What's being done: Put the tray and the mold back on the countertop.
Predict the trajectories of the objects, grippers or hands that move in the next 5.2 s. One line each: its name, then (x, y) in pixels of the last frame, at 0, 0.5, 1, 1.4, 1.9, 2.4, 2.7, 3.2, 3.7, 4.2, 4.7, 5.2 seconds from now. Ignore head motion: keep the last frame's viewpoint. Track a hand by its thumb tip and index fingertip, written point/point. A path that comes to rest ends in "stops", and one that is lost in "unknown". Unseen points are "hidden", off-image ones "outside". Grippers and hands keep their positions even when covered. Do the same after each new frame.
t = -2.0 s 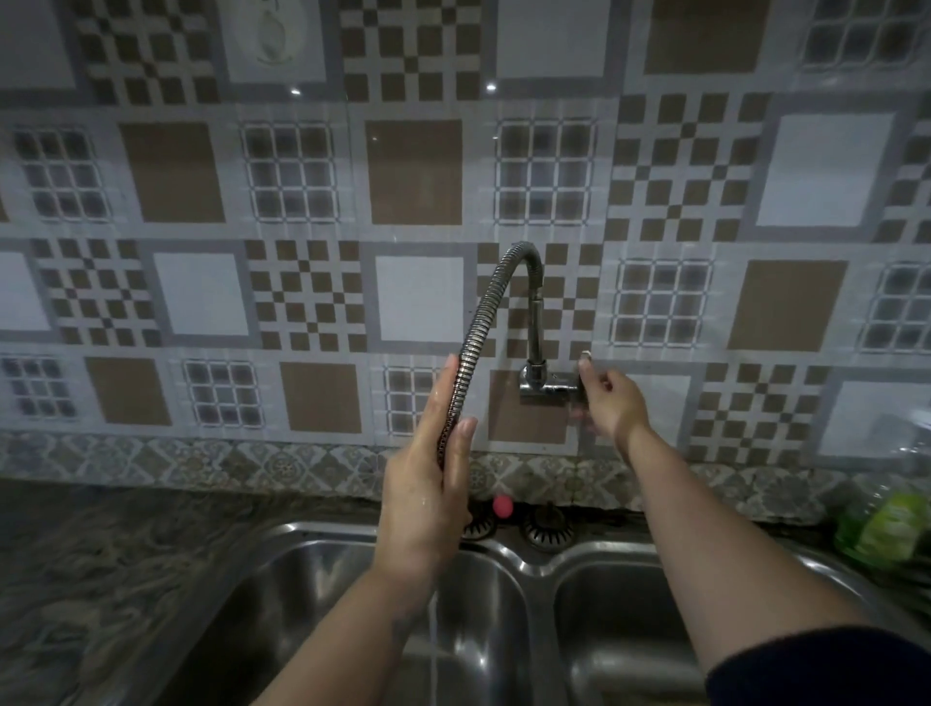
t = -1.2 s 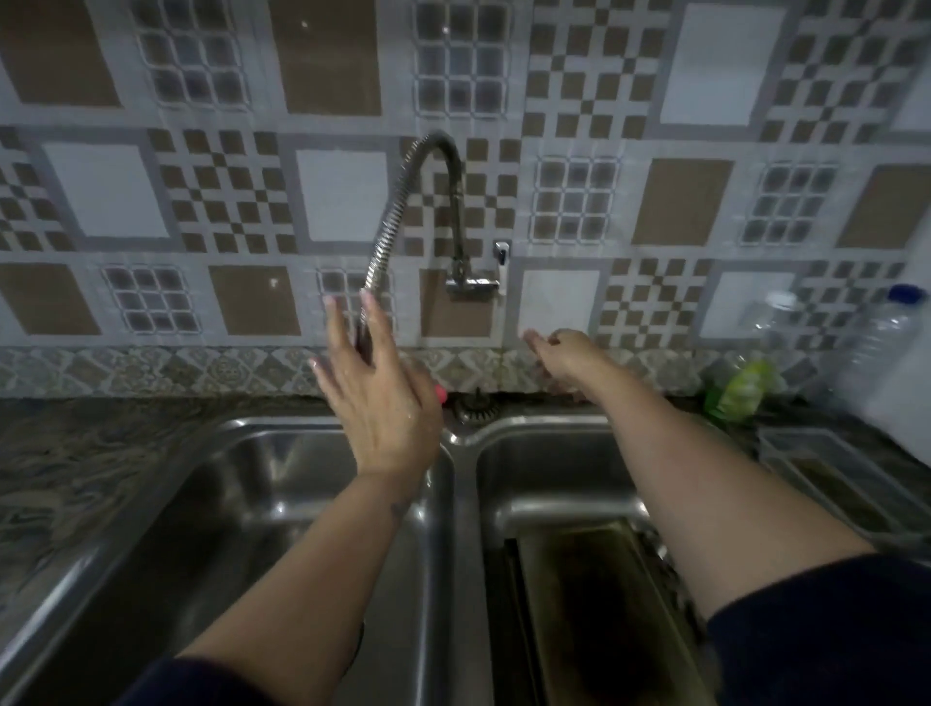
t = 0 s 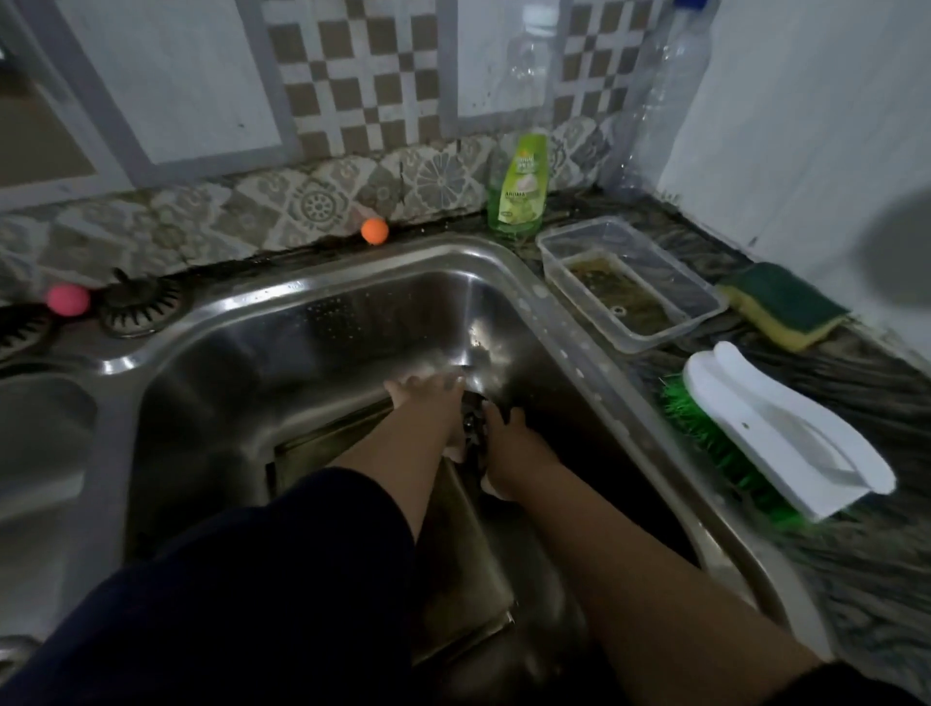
stacked metal baking trays: (429, 539) (429, 539) (429, 539) (429, 539) (429, 539) (429, 539) (390, 536) (391, 537) (390, 534) (370, 476) (310, 373) (205, 259)
bunch of metal cookie molds: (473, 429) (480, 435) (422, 409) (369, 487) (381, 509) (386, 509) (381, 511) (383, 522) (373, 512) (356, 465) (297, 383) (193, 286)
left hand: (457, 454)/(458, 374) (468, 448)/(482, 395) (416, 438)/(392, 351) (367, 516)/(314, 456) (334, 530)/(276, 493) (327, 498)/(304, 456) (338, 518)/(323, 500) (363, 543)/(295, 507) (345, 505)/(300, 483) (325, 486)/(288, 433) (260, 415)/(197, 334) (193, 342)/(42, 207)
right hand: (485, 474)/(487, 397) (490, 465)/(486, 440) (437, 434)/(415, 400) (390, 520)/(355, 448) (391, 526)/(415, 443) (408, 518)/(440, 451) (407, 497)/(442, 445) (408, 493)/(456, 465) (391, 505)/(415, 451) (394, 450)/(422, 383) (352, 367)/(386, 259) (273, 286)/(309, 92)

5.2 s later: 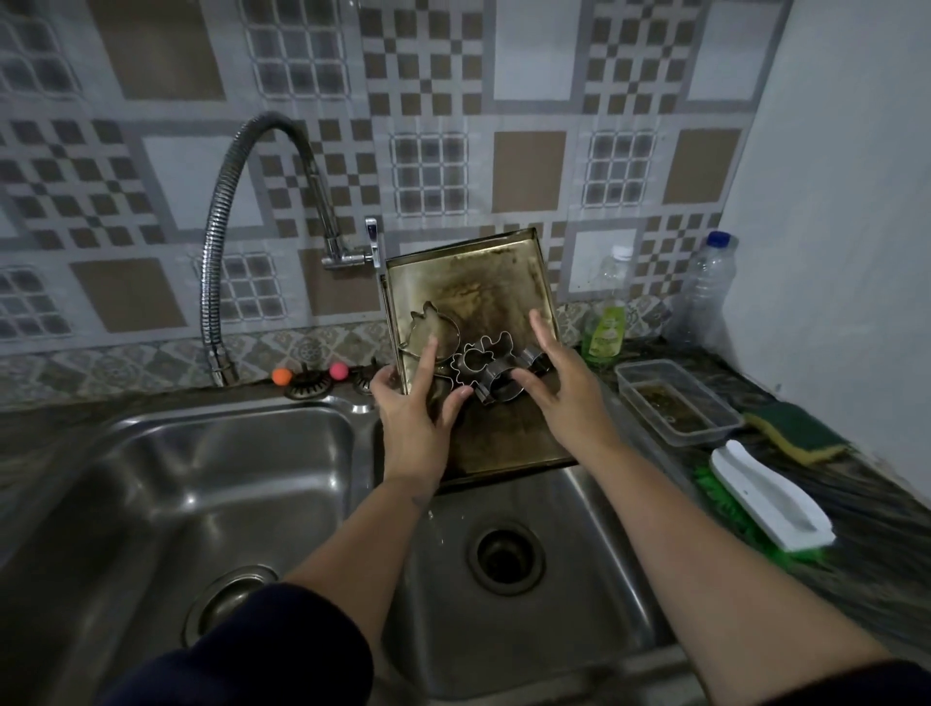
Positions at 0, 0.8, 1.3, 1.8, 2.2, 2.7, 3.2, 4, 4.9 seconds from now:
stacked metal baking trays: (477, 357) (482, 299) (474, 284) (457, 395) (358, 554) outside outside outside outside
bunch of metal cookie molds: (483, 365) (492, 318) (489, 307) (463, 392) (365, 528) outside outside outside outside
left hand: (466, 387)/(437, 334) (476, 346)/(428, 289) (472, 331)/(421, 273) (439, 408)/(395, 351) (330, 541)/(266, 486) outside unknown
right hand: (509, 369)/(534, 307) (523, 325)/(551, 245) (522, 311)/(548, 224) (488, 391)/(514, 323) (391, 521)/(419, 462) outside outside outside outside

